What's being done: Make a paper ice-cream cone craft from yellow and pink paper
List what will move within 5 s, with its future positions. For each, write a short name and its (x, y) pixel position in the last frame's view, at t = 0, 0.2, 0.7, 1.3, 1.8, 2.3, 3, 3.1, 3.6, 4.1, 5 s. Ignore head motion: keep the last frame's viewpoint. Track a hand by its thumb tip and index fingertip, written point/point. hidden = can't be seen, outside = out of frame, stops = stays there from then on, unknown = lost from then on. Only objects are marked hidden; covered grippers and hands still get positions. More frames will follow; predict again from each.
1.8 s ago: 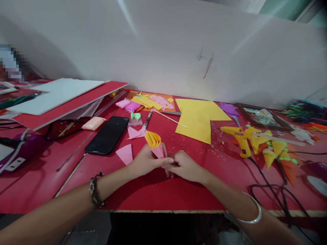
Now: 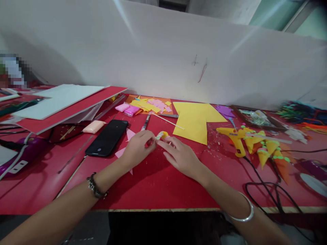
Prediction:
clear plastic bag of green clay: (158, 138) (154, 133) (157, 138) (163, 142) (163, 145) (163, 148) (161, 150) (161, 150) (156, 140) (143, 126) (134, 121)
small green clay ball: hidden hidden hidden hidden hidden hidden (170, 153) (171, 152) (178, 143) (175, 141) (186, 146)
left hand: (156, 141)/(154, 144) (157, 142)/(156, 147) (164, 151)/(163, 155) (154, 135)/(157, 142) (158, 139)/(158, 151) (159, 141)/(157, 157) (159, 142)/(154, 156) (159, 142)/(154, 155) (151, 135)/(147, 149) (138, 123)/(137, 135) (135, 123)/(133, 126)
right hand: (166, 153)/(156, 142) (167, 153)/(160, 140) (161, 161)/(157, 140) (168, 156)/(162, 139) (171, 152)/(161, 140) (174, 150)/(163, 144) (176, 147)/(170, 155) (175, 145)/(171, 155) (179, 137)/(180, 142) (175, 143)/(176, 142) (182, 136)/(180, 146)

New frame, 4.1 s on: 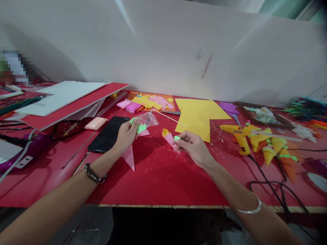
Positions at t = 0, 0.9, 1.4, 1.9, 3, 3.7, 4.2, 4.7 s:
clear plastic bag of green clay: (144, 122) (135, 118) (135, 121) (134, 121) hidden (132, 129) stops
small green clay ball: (177, 138) (188, 143) (185, 143) hidden hidden (181, 136) hidden hidden
left hand: (139, 120)/(138, 132) (136, 120)/(134, 123) (133, 121)/(132, 121) (131, 121)/(129, 118) unknown
right hand: (177, 141)/(178, 139) (184, 134)/(182, 144) (182, 135)/(179, 144) (181, 137)/(180, 143) (180, 137)/(176, 139) (183, 134)/(176, 134) (144, 154)/(140, 122) (141, 177)/(147, 115)

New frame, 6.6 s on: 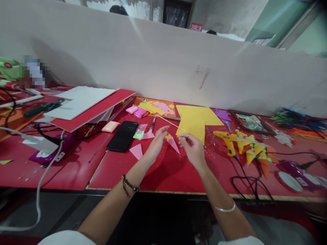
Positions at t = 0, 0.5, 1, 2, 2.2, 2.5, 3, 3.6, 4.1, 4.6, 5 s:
pink and yellow paper cone: (172, 142) (168, 137) (171, 138) (170, 137) (170, 136) (169, 137) (167, 135) (168, 129) stops
clear plastic bag of green clay: (139, 132) (139, 132) (139, 132) (139, 132) (139, 132) (139, 132) (139, 132) (142, 132) (144, 131) (145, 132) (150, 135)
small green clay ball: hidden (173, 137) (180, 131) (176, 133) (176, 131) (174, 132) (171, 130) (168, 124) stops
left hand: (166, 132)/(169, 129) (173, 142)/(167, 137) (171, 144)/(172, 134) (169, 143)/(171, 136) (171, 142)/(171, 136) (170, 142)/(170, 137) (169, 142)/(168, 133) (148, 128)/(141, 121) (146, 133)/(142, 130) (148, 131)/(145, 129) (150, 139)/(151, 131)
right hand: (180, 138)/(176, 136) (173, 139)/(171, 136) (181, 132)/(179, 128) (178, 133)/(174, 130) (181, 131)/(176, 125) (179, 134)/(172, 127) (177, 134)/(173, 125) (180, 134)/(177, 127) (179, 135)/(174, 134) (173, 140)/(169, 136) (171, 142)/(167, 137)

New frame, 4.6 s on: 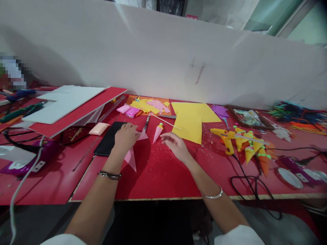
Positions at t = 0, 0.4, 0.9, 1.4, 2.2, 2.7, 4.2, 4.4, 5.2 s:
clear plastic bag of green clay: (138, 133) (142, 137) (157, 137) (159, 137) (161, 140) (159, 143) (163, 136) (162, 136) (164, 140)
left hand: (141, 133)/(137, 129) (142, 140)/(143, 132) (158, 142)/(162, 124) (158, 142)/(162, 126) (157, 133)/(156, 144) (158, 134)/(163, 139) (159, 136)/(161, 139) (158, 135)/(162, 137) (158, 137)/(156, 143)
right hand: (167, 141)/(162, 137) (165, 143)/(160, 138) (163, 143)/(163, 135) (163, 141)/(157, 140) (159, 146)/(155, 135) (159, 148)/(155, 143) (161, 145)/(156, 137) (159, 145)/(155, 136) (163, 143)/(157, 138)

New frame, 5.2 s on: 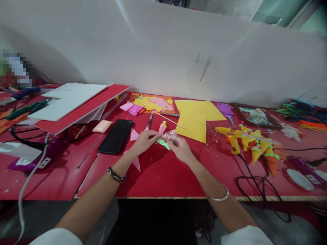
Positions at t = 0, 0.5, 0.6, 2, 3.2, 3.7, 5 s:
left hand: (161, 135)/(160, 141) (162, 134)/(161, 135) (166, 137)/(162, 134) (171, 137)/(167, 137) (168, 133)/(169, 137) (164, 132)/(165, 133) (163, 136)/(167, 129)
right hand: (167, 141)/(161, 136) (164, 143)/(160, 134) (165, 144)/(162, 128) (171, 135)/(173, 134) (172, 133)/(170, 133) (167, 137)/(166, 135) (176, 132)/(160, 136)

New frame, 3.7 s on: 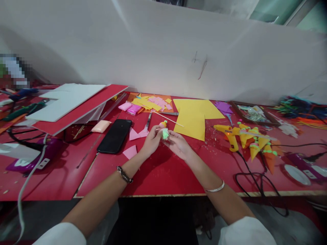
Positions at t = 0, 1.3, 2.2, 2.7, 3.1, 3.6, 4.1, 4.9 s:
left hand: (163, 131)/(164, 131) (162, 135)/(165, 127) (162, 135)/(168, 132) (167, 139)/(165, 140) (165, 138)/(164, 135) (162, 135)/(161, 135) (163, 134)/(163, 136) (165, 134)/(165, 142)
right hand: (166, 135)/(165, 133) (175, 130)/(159, 135) (171, 132)/(169, 140) (168, 135)/(168, 140) (171, 132)/(166, 135) (171, 133)/(168, 133) (170, 134)/(168, 135) (167, 138)/(165, 137)

